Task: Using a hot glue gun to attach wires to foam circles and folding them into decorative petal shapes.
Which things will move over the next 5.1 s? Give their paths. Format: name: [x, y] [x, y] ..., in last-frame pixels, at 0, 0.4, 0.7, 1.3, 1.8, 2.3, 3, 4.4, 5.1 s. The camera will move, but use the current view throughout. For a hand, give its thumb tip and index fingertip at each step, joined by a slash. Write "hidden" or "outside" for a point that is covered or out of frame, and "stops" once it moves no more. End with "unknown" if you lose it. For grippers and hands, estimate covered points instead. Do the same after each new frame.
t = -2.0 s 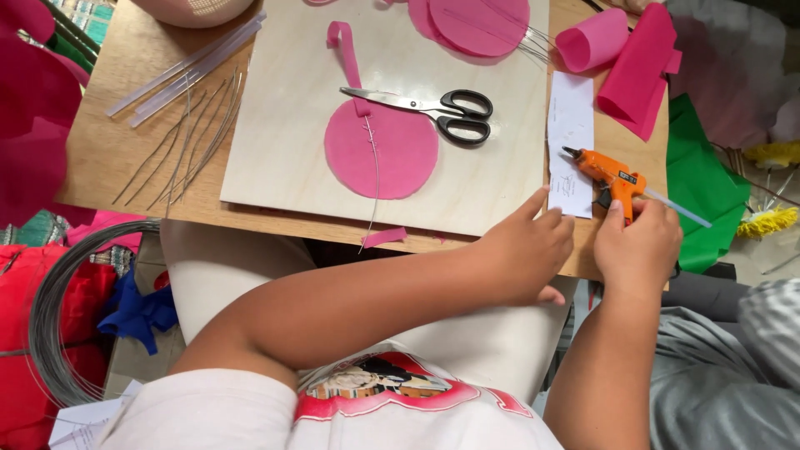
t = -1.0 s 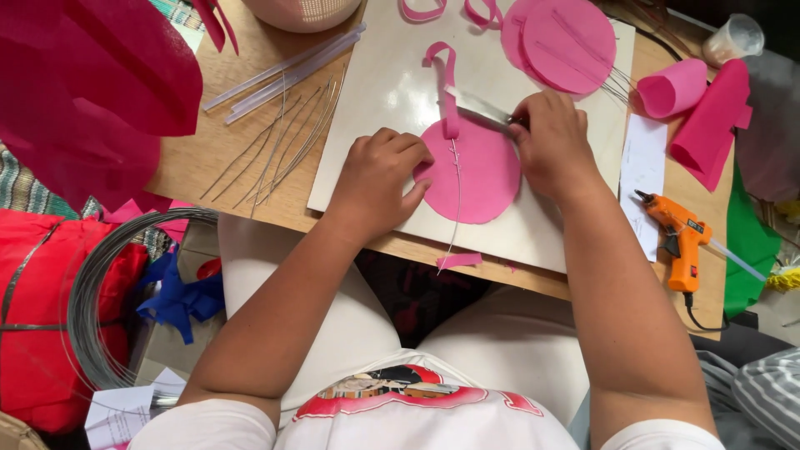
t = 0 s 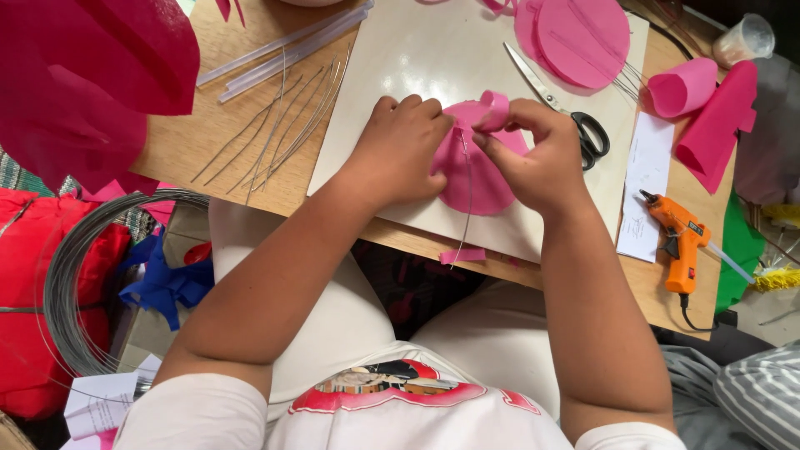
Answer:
long pink foam strip: [492, 112] [487, 168] [476, 177] [474, 179] [478, 198] [481, 193] [472, 187] [466, 185] [469, 181]
left hand: [440, 170]/[441, 138] [447, 173]/[442, 132] [444, 174]/[453, 134] [442, 172]/[449, 136] [460, 168]/[451, 135] [473, 190]/[457, 128] [468, 175]/[457, 132] [482, 205]/[455, 129] [480, 204]/[455, 132]
right hand: [475, 136]/[483, 133] [498, 181]/[483, 174] [491, 193]/[482, 196] [493, 196]/[480, 199] [483, 210]/[467, 211] [516, 229]/[497, 207] [454, 210]/[461, 169] [476, 165]/[473, 153] [513, 139]/[498, 115]

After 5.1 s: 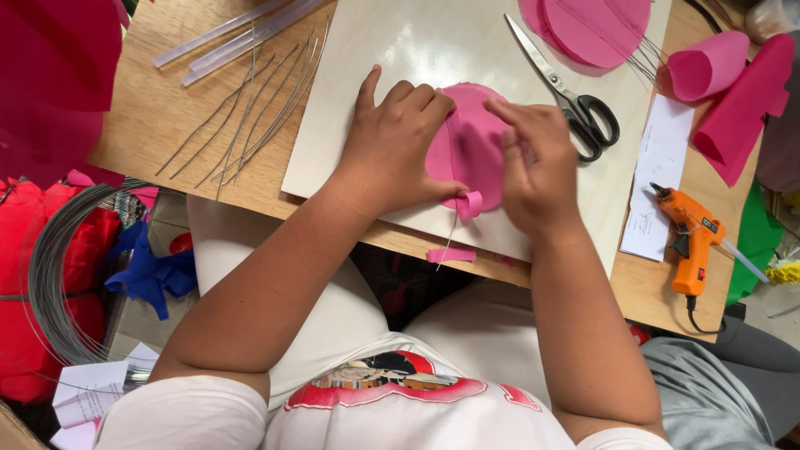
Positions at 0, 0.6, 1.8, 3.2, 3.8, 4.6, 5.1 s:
pink foam circle with wire: [468, 145] [467, 145] [471, 145] [474, 146] [475, 137] [471, 125] [471, 126]
left hand: [471, 198]/[445, 117] [471, 195]/[449, 115] [465, 193]/[447, 119] [466, 197]/[452, 113] [470, 183]/[451, 101] [463, 162]/[440, 89] [448, 145]/[442, 91]
right hand: [506, 128]/[491, 99] [484, 169]/[496, 89] [490, 138]/[479, 130] [535, 122]/[524, 112] [575, 116]/[564, 95] [533, 124]/[541, 130] [496, 191]/[477, 155]

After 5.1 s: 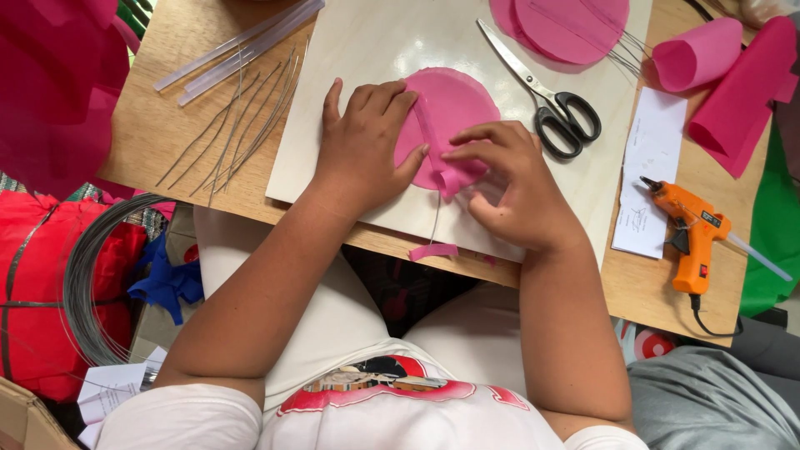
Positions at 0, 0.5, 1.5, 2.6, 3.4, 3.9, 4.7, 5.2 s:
long pink foam strip: [440, 162] [434, 159] [431, 157] [433, 157] [434, 180] [439, 177] [431, 76] [412, 78]
left hand: [424, 148]/[416, 96] [421, 139]/[415, 97] [428, 159]/[416, 102] [410, 140]/[423, 115] [437, 169]/[421, 114] [439, 170]/[425, 114] [417, 153]/[423, 113] [418, 154]/[426, 135]
right hand: [467, 190]/[445, 155] [449, 196]/[445, 183] [491, 168]/[497, 89] [465, 177]/[451, 176] [445, 196]/[441, 205] [450, 192]/[438, 191] [426, 75]/[429, 80] [639, 149]/[643, 125]

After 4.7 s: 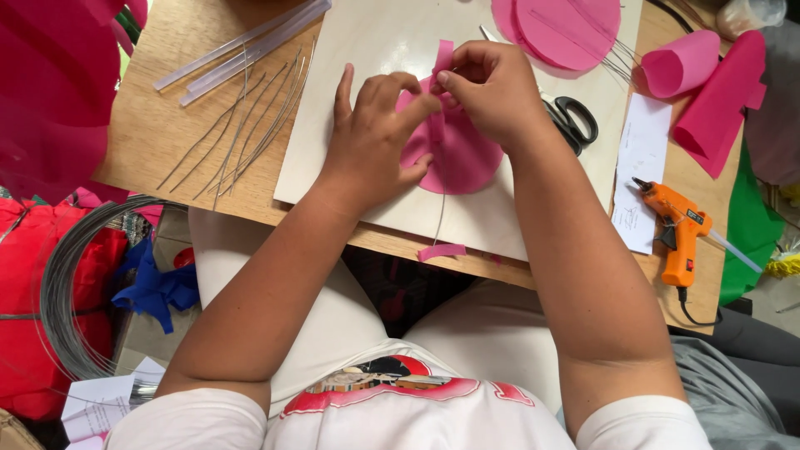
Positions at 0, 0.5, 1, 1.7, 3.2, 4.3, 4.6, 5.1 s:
orange hot glue gun: [679, 220] [681, 217] [682, 215] [756, 198] [500, 158] [507, 167] [507, 172] [503, 177]
long pink foam strip: [441, 77] [423, 79] [426, 80] [426, 81] [425, 70] stops
left hand: [427, 153]/[435, 114] [427, 154]/[435, 135] [429, 154]/[436, 136] [429, 157]/[435, 138] [452, 193]/[437, 118] [449, 192]/[435, 120] [450, 192]/[436, 113] [453, 192]/[437, 111]
right hand: [436, 77]/[440, 82] [639, 150]/[643, 127] [678, 251]/[689, 242] [652, 221]/[736, 238] [493, 179]/[498, 194] [505, 190]/[507, 202] [503, 193]/[516, 225] [501, 200]/[515, 227]

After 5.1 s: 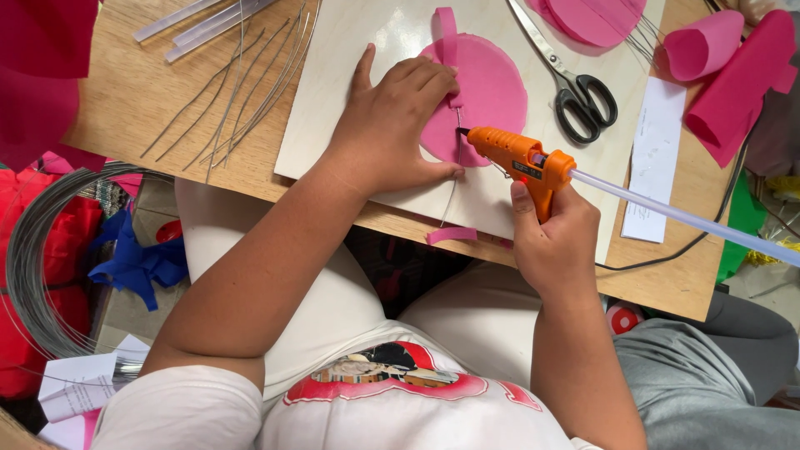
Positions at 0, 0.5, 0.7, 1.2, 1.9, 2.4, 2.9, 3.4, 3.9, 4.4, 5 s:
orange hot glue gun: [526, 160] [533, 163] [530, 166] [532, 168] [527, 175] [531, 182] [526, 188] [529, 192] [529, 192] [529, 195] [520, 174]
right hand: [518, 184]/[530, 213] [525, 188]/[540, 220] [523, 189]/[543, 225] [526, 194]/[541, 226] [523, 200]/[539, 229] [527, 205]/[546, 238] [522, 212]/[543, 246] [525, 215]/[546, 249] [525, 215]/[545, 248] [526, 218]/[548, 253] [519, 204]/[540, 200]

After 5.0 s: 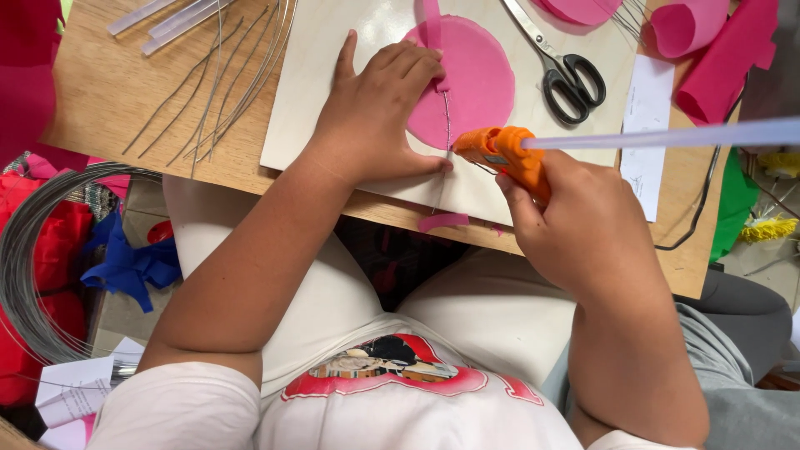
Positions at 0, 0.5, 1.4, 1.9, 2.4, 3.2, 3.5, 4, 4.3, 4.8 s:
orange hot glue gun: [510, 155] [633, 136] [698, 134] [686, 127] stops
long pink foam strip: [431, 25] [430, 22] [435, 20] [436, 18] [444, 26] [451, 99] [463, 105] [455, 130] [452, 134] [449, 134]
left hand: [454, 169]/[438, 72] [450, 172]/[440, 76] [450, 170]/[443, 68] [451, 169]/[442, 65] [448, 172]/[441, 79] [448, 167]/[445, 52] [448, 170]/[439, 83] [447, 167]/[436, 86] [451, 164]/[437, 87] [440, 143]/[439, 90]
right hand: [510, 185]/[532, 181] [636, 157]/[654, 132] [717, 156]/[689, 168] [704, 149]/[707, 165] [500, 81]/[494, 86] [456, 119]/[457, 118] [471, 128]/[468, 126] [455, 147]/[448, 143] [454, 152]/[447, 150] [461, 152]/[444, 154]

